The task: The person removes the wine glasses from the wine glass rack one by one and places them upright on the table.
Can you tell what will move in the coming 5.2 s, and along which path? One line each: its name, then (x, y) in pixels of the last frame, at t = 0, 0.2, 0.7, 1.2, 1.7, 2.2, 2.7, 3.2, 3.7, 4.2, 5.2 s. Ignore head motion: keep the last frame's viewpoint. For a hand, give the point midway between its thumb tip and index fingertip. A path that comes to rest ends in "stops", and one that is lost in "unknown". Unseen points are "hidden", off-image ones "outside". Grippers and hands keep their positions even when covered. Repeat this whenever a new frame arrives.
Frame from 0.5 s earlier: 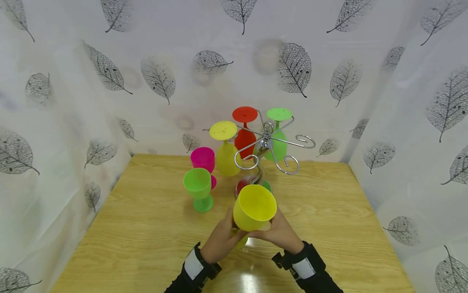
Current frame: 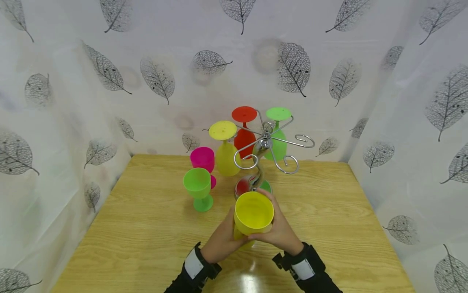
yellow plastic wine glass: (252, 219) (259, 214) (291, 192) (313, 185) (319, 185) (319, 183) (321, 180) stops
left hand: (250, 218) (247, 215) (245, 215) (245, 216) (245, 216) (245, 217) (244, 218) (243, 219) (242, 219) (242, 220) (242, 225)
right hand: (254, 210) (261, 206) (293, 186) (315, 180) (320, 181) (320, 178) (322, 174) (323, 174) (324, 176) (342, 174) (298, 155)

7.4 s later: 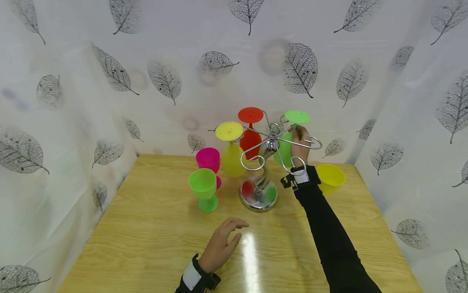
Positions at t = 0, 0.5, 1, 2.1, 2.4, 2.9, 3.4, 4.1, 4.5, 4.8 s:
green plastic wine glass: (288, 144) (285, 147) (281, 150) (274, 140) (274, 139) (279, 140) (289, 141) (298, 156) (304, 166) (304, 178)
left hand: (245, 230) (245, 231) (245, 233) (245, 233) (244, 233) (244, 233) (245, 235) (246, 238) (249, 239) (250, 239)

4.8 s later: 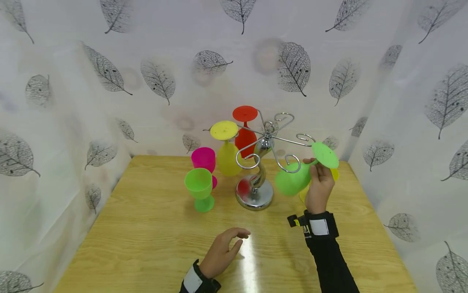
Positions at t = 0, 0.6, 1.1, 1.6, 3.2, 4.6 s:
green plastic wine glass: (298, 175) (281, 201) (266, 220) (256, 234) (237, 215) (306, 202)
left hand: (246, 237) (248, 228) (249, 218) (252, 217) (242, 219) (245, 226)
right hand: (311, 161) (294, 189) (279, 199) (261, 206) (244, 226) (310, 197)

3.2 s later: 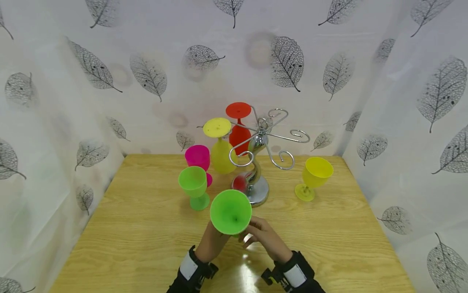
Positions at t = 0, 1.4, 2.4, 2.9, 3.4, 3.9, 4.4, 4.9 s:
green plastic wine glass: (231, 214) (299, 199) (317, 198) stops
right hand: (239, 224) (304, 194) (322, 193) (319, 192) (321, 188) (333, 191) (311, 184) (265, 197)

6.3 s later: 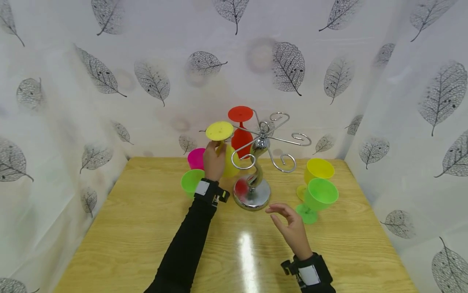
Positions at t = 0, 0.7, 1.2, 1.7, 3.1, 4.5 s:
yellow plastic wine glass: (227, 155) (229, 158) (230, 158) (234, 158) (238, 163) (224, 166)
left hand: (224, 141) (224, 138) (227, 135) (232, 138) (239, 149) (223, 150)

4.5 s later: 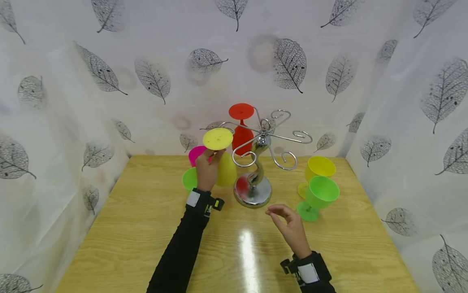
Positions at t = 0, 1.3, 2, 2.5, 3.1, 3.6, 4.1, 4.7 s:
yellow plastic wine glass: (224, 164) (226, 173) (240, 203) (255, 231) (255, 224) stops
left hand: (223, 148) (221, 158) (225, 178) (241, 204) (241, 205) (246, 212) (250, 220) (239, 212)
right hand: (269, 212) (271, 209) (268, 205) (263, 209) (258, 214) (254, 218) (257, 221) (258, 220)

